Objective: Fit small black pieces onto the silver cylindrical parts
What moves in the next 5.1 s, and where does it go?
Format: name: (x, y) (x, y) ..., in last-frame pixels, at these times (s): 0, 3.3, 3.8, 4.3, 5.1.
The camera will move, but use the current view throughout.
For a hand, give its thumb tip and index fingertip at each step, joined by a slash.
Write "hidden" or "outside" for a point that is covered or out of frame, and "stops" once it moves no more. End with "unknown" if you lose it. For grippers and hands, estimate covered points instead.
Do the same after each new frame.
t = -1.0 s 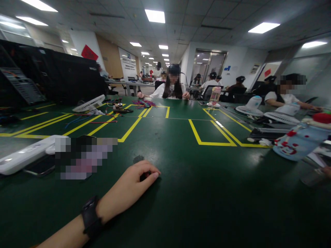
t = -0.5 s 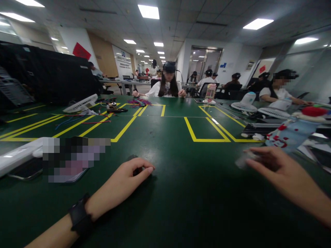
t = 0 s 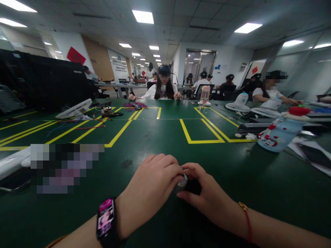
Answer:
silver cylindrical motor: (182, 182) hidden (181, 176) (185, 175) (284, 166)
small black gear piece: hidden hidden (180, 174) (173, 176) (174, 183)
left hand: (181, 176)/(184, 179) (137, 181)/(144, 169) (169, 170)/(173, 168) (172, 176)/(175, 177) (136, 170)/(140, 163)

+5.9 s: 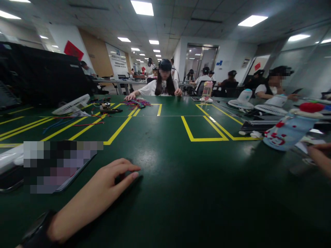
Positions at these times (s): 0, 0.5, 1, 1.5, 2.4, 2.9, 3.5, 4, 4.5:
silver cylindrical motor: (300, 167) (300, 167) (244, 173) (188, 179) (191, 180) (294, 164) (297, 165) (297, 165) (245, 171)
left hand: (138, 176)/(143, 170) (139, 177)/(143, 172) (143, 179)/(147, 174) (157, 178)/(163, 168) (173, 186)/(178, 182) (146, 177)/(150, 168) (145, 179)/(152, 171) (146, 181)/(152, 171) (146, 182)/(152, 170)

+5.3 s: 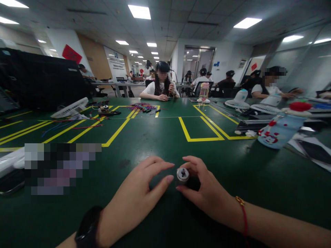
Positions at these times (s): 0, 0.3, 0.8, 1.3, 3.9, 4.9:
silver cylindrical motor: (183, 176) (182, 176) (199, 166) hidden (277, 157) (183, 179)
small black gear piece: (183, 173) (179, 165) (173, 183) (173, 183) hidden (176, 172)
left hand: (170, 177)/(176, 167) (178, 167)/(182, 168) (167, 181)/(169, 167) (135, 172)/(137, 162) (136, 176)/(139, 169) (177, 175)/(180, 173)
right hand: (184, 190)/(185, 158) (182, 189)/(181, 166) (200, 173)/(198, 155) (254, 159)/(269, 140) (274, 155)/(276, 141) (183, 194)/(182, 170)

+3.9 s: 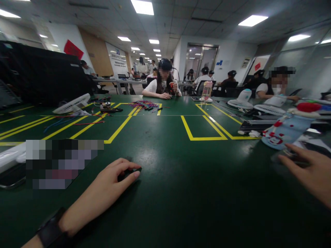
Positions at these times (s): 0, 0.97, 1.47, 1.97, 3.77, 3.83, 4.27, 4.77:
silver cylindrical motor: (282, 158) (186, 178) (213, 166) hidden hidden (286, 162) (187, 182) (189, 180)
small black gear piece: hidden (180, 170) (176, 185) (176, 185) hidden hidden hidden (183, 168)
left hand: (139, 173)/(142, 166) (181, 173)/(183, 172) (165, 178)/(167, 165) (145, 173)/(149, 169) (144, 177)/(149, 171) (145, 176)/(150, 170) (145, 175)/(149, 171) (185, 172)/(187, 172)
right hand: (279, 156)/(282, 142) (186, 193)/(186, 168) (215, 171)/(215, 155) (249, 163)/(261, 143) unknown

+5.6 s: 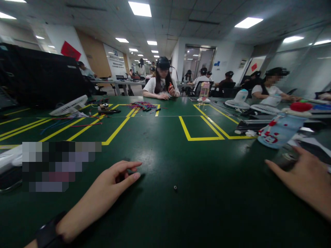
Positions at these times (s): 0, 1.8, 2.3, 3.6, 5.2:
silver cylindrical motor: (286, 162) (284, 162) (185, 180) (259, 156) hidden
left hand: (139, 173)/(141, 164) (142, 176)/(146, 169) (142, 177)/(145, 170) (140, 172)/(143, 165) (143, 175)/(145, 168)
right hand: (271, 159)/(293, 145) (285, 158)/(294, 150) (190, 187)/(178, 164) (256, 158)/(262, 147) unknown

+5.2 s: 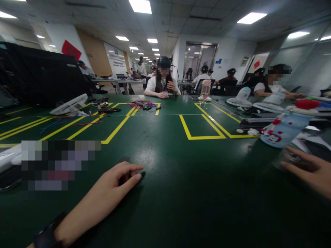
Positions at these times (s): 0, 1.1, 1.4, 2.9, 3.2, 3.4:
silver cylindrical motor: hidden (186, 177) (185, 178) (293, 160) stops
small black gear piece: hidden (174, 171) (176, 183) hidden hidden hidden
left hand: (142, 174)/(144, 167) (175, 173)/(179, 173) (175, 186)/(179, 181) (137, 174)/(141, 171) stops

